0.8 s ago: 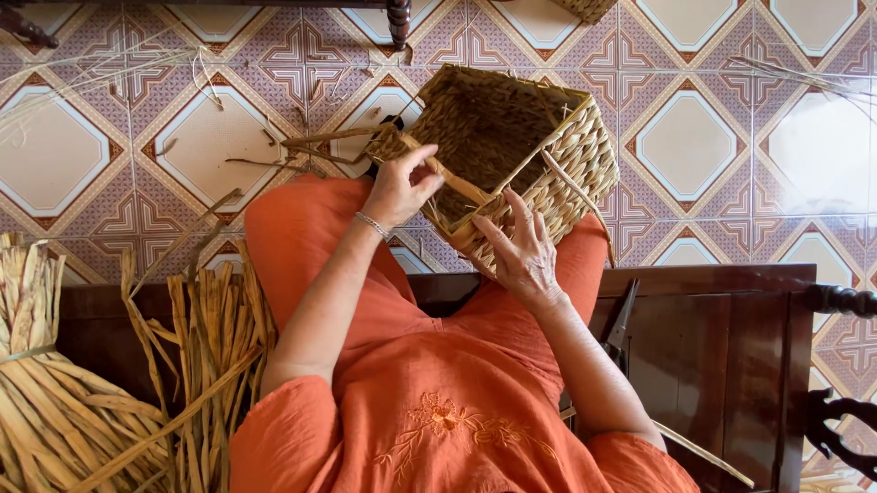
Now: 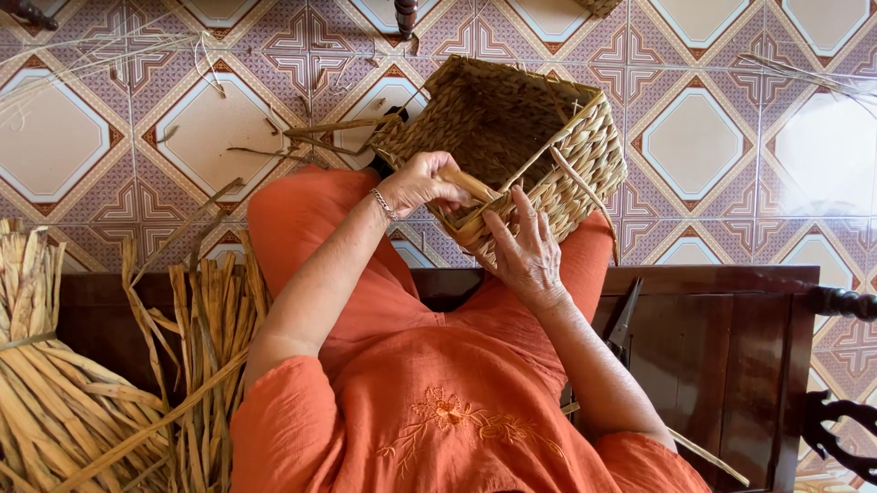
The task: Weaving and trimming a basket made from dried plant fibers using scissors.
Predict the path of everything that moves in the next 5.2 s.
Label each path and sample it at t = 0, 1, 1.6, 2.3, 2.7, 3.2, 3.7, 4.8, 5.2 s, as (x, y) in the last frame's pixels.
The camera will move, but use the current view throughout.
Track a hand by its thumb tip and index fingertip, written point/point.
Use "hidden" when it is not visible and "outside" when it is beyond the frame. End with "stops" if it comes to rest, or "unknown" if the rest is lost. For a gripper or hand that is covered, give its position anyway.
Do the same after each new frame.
flat dried fiber weaving strand: (467, 183) (474, 187) (484, 229) (485, 241) (485, 249) (462, 252) (450, 168) (481, 180) (482, 181)
left hand: (464, 193)/(460, 179) (482, 205)/(487, 193) (475, 203)/(482, 197) (479, 210)/(479, 200) (478, 218)/(472, 222) (487, 245)/(472, 217) (460, 169)/(418, 128) (476, 188)/(487, 175) (487, 203)/(490, 188)
right hand: (503, 233)/(489, 210) (489, 220)/(498, 213) (498, 251)/(503, 248) (486, 243)/(481, 263) (487, 267)/(490, 289) (467, 267)/(466, 279) (483, 236)/(492, 203) (490, 234)/(498, 204) (486, 237)/(497, 209)

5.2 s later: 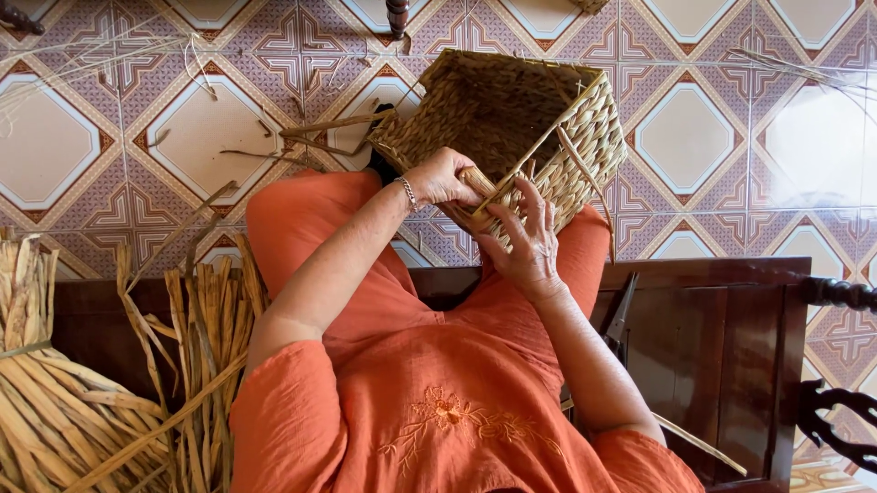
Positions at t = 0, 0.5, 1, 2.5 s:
flat dried fiber weaving strand: (476, 181) (479, 181) (480, 183) (482, 229)
left hand: (481, 203)/(484, 188) (477, 198)/(492, 179) (487, 199)/(492, 176) (468, 227)/(474, 201)
right hand: (481, 236)/(492, 208) (491, 218)/(500, 204) (495, 208)/(499, 208) (472, 253)/(483, 267)

